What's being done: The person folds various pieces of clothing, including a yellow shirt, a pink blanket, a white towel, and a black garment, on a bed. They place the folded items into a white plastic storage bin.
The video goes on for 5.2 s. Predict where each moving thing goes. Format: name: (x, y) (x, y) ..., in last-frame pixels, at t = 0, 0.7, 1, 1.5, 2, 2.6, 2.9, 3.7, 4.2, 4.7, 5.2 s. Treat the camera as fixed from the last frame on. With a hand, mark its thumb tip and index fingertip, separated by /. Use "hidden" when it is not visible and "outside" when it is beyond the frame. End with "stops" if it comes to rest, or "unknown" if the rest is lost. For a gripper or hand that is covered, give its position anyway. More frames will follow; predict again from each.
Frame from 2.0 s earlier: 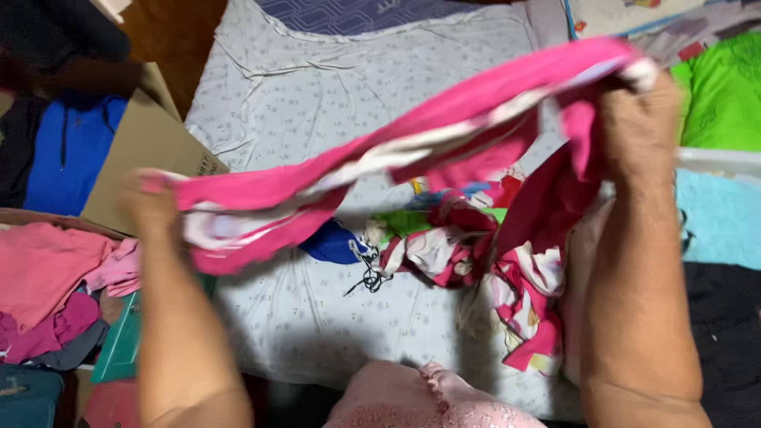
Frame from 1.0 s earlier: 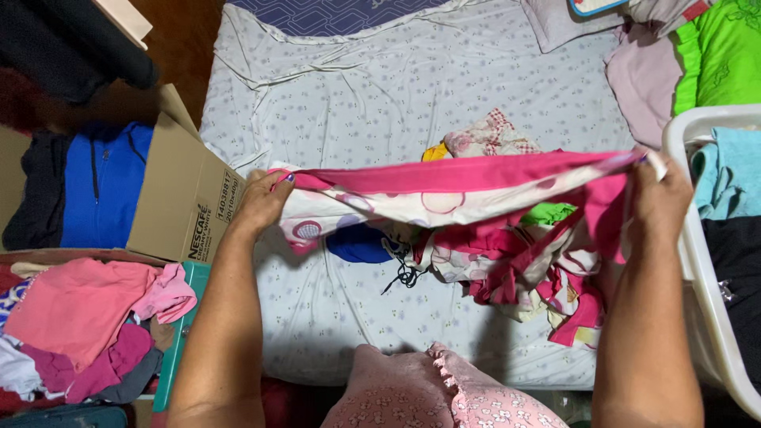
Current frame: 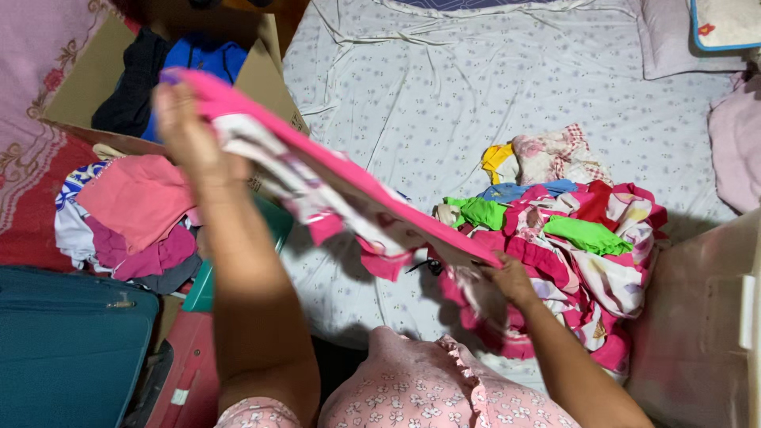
pink-trimmed cream valance with faded circles: (357, 208) (379, 199) (349, 169) (447, 227) (484, 225) (460, 266) (457, 273) (478, 254) (472, 274) (471, 278) (463, 268)
left hand: (199, 86)/(199, 75) (271, 103)/(277, 95) (141, 58)/(158, 45) (398, 175)/(396, 144) (485, 197)/(486, 199) (404, 137)/(408, 131) (445, 187)/(448, 186) (460, 177)/(460, 184) (495, 252)/(484, 257) (494, 262)/(499, 233) (485, 221)/(499, 220)
right hand: (477, 265)/(477, 253) (494, 240)/(493, 233) (540, 266)/(541, 248) (554, 240)/(551, 224) (587, 243)/(587, 240) (658, 254)/(646, 247) (563, 253)/(593, 236) (551, 239)/(549, 233) (512, 258)/(513, 255) (522, 265)/(504, 245) (469, 271)/(476, 251)

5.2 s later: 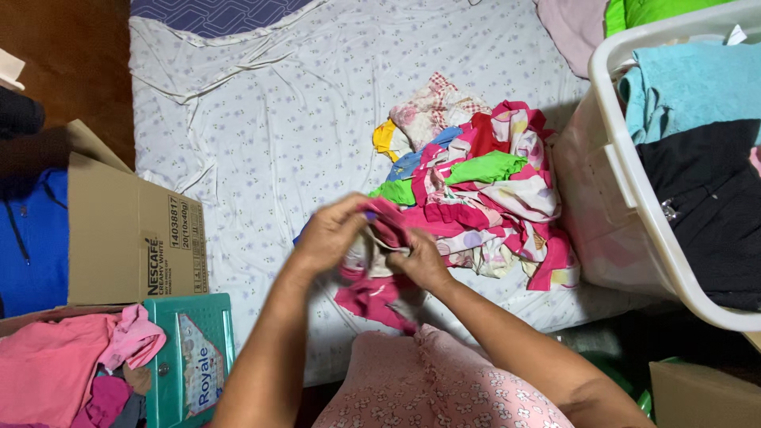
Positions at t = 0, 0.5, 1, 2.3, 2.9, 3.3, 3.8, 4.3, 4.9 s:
pink-trimmed cream valance with faded circles: (377, 264) (276, 201) (306, 196) (390, 256) (395, 241) (400, 246) (369, 242) (384, 212) (388, 204)
left hand: (365, 216)/(377, 208) (134, 101)/(116, 80) (88, 131)/(86, 122) (209, 198)/(211, 199) (392, 237)/(394, 232) (393, 246)/(398, 221) (311, 211)/(317, 202) (327, 193)/(324, 194) (373, 216)/(372, 197)
right hand: (390, 258)/(386, 237) (413, 309)/(406, 290) (529, 199)/(529, 196) (532, 204)/(539, 196) (424, 232)/(418, 237) (416, 246)/(412, 231) (445, 239)/(444, 222) (435, 196)/(433, 199) (403, 228)/(388, 210)

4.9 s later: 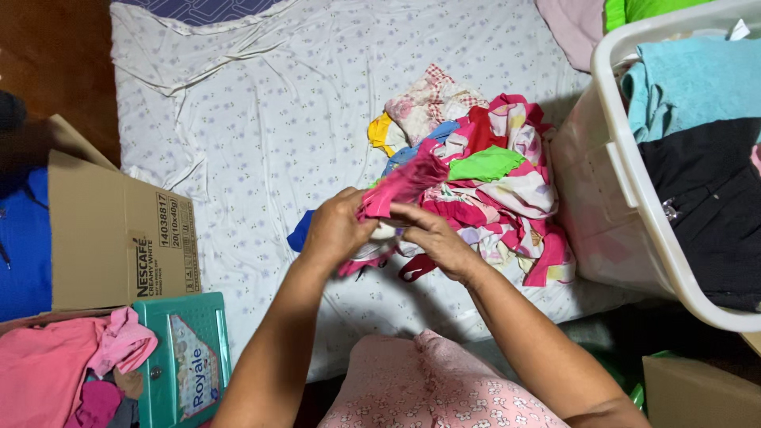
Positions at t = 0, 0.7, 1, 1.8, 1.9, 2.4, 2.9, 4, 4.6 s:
pink-trimmed cream valance with faded circles: (392, 208) (367, 237) (312, 225) (261, 262) stops
pink-ruffled white valance with bright circles: (482, 224) (482, 224) (482, 224) (482, 224) (482, 224) (444, 234) (446, 218) (419, 196) (424, 196)
left hand: (376, 219)/(376, 199) (325, 221)/(326, 212) (282, 214)/(282, 207) (288, 353)/(293, 344) (298, 335)/(303, 327) (357, 295)/(361, 287) (408, 243)/(407, 215) (356, 127)/(359, 106) (406, 191)/(408, 169)
right hand: (407, 231)/(392, 212) (397, 219)/(399, 232) (355, 217)/(352, 214) (384, 291)/(374, 284) (396, 270)/(390, 267) (433, 215)/(431, 224) (411, 250)/(414, 239) (479, 216)/(465, 180) (457, 141)/(440, 137)

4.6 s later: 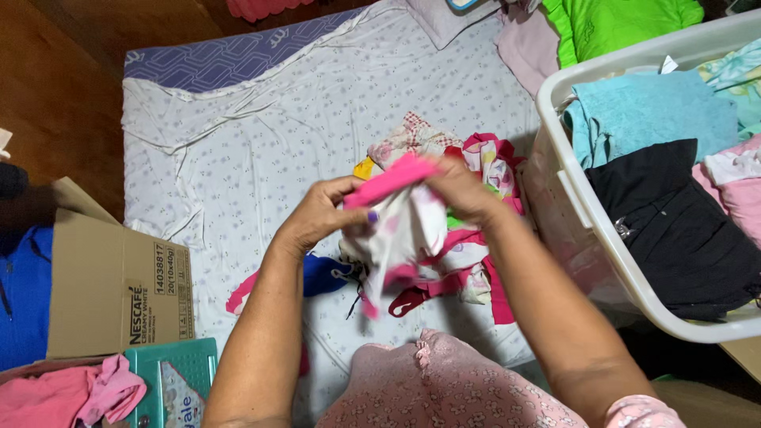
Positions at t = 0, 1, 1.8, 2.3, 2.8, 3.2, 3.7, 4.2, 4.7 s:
pink-ruffled white valance with bright circles: (398, 226) (399, 249) (425, 212) (418, 247) (408, 209) (407, 200) (387, 207) (390, 246) (411, 254)
left hand: (373, 219)/(376, 201) (365, 206)/(368, 206) (325, 303)/(315, 285) (376, 230)/(374, 216) (353, 210)/(350, 199) (347, 177)/(345, 164) (302, 171)/(302, 158) (322, 177)/(322, 172) (383, 208)/(386, 199)
right hand: (413, 176)/(400, 173) (435, 207)/(430, 178) (541, 107)/(533, 101) (399, 240)/(392, 201) (438, 167)/(439, 159) (440, 167)/(440, 161) (468, 165)/(467, 142) (432, 186)/(429, 188) (405, 200)/(401, 200)

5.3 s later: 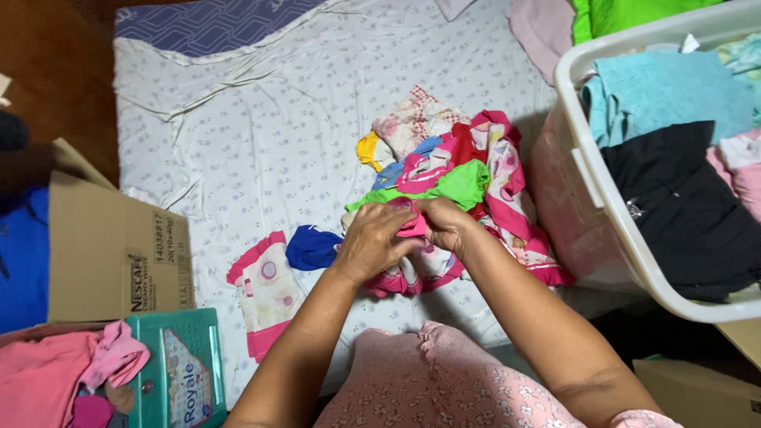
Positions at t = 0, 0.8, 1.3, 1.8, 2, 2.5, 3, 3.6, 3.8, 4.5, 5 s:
pink-ruffled white valance with bright circles: (414, 252) (388, 226) (373, 222) (343, 199) (346, 193) (313, 181) (319, 195) (332, 232) (364, 234) (392, 239) (392, 214)
left hand: (410, 238)/(412, 212) (355, 169)/(365, 152) (363, 167)/(367, 156) (249, 94)/(259, 107) (229, 107)/(240, 102) (145, 84)/(142, 80) (105, 93)/(95, 92) (112, 217)/(117, 205) (174, 203)/(163, 212) (388, 194)/(385, 188) (372, 208)/(387, 169)
right hand: (412, 201)/(402, 205) (389, 199)/(399, 195) (397, 186)/(400, 180) (403, 232)/(406, 234) (430, 212)/(420, 199) (437, 230)/(438, 216) (505, 239)/(504, 222) (562, 188)/(559, 175) (538, 162)/(535, 162) (392, 190)/(381, 198) (405, 208)/(399, 185)

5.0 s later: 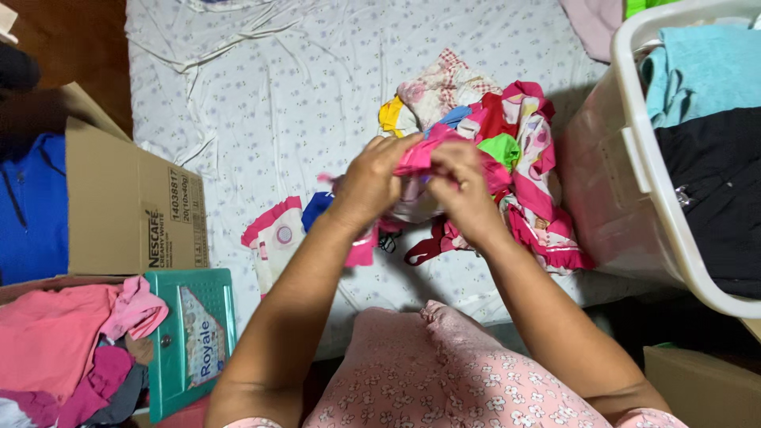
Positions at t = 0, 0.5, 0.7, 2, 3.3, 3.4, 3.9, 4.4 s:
pink-ruffled white valance with bright circles: (416, 184) (381, 167) (410, 178) (353, 226) (279, 244) stops
pink and white ruffled cloth: (549, 238) (549, 238) (549, 238) (549, 238) (549, 238) (549, 238) (528, 230) (437, 199)
left hand: (400, 174)/(421, 133) (316, 126)/(333, 111) (311, 142)/(321, 134) (360, 237)/(364, 228) (350, 310)/(346, 304) (360, 288)/(356, 281) (397, 232)/(400, 225) (410, 222)/(416, 212)
right hand: (434, 178)/(431, 153) (488, 174)/(483, 165) (511, 158)/(505, 152) (368, 249)/(346, 232) (399, 264)/(390, 260) (408, 262)/(400, 257) (494, 240)/(525, 238) (423, 207)/(420, 203)

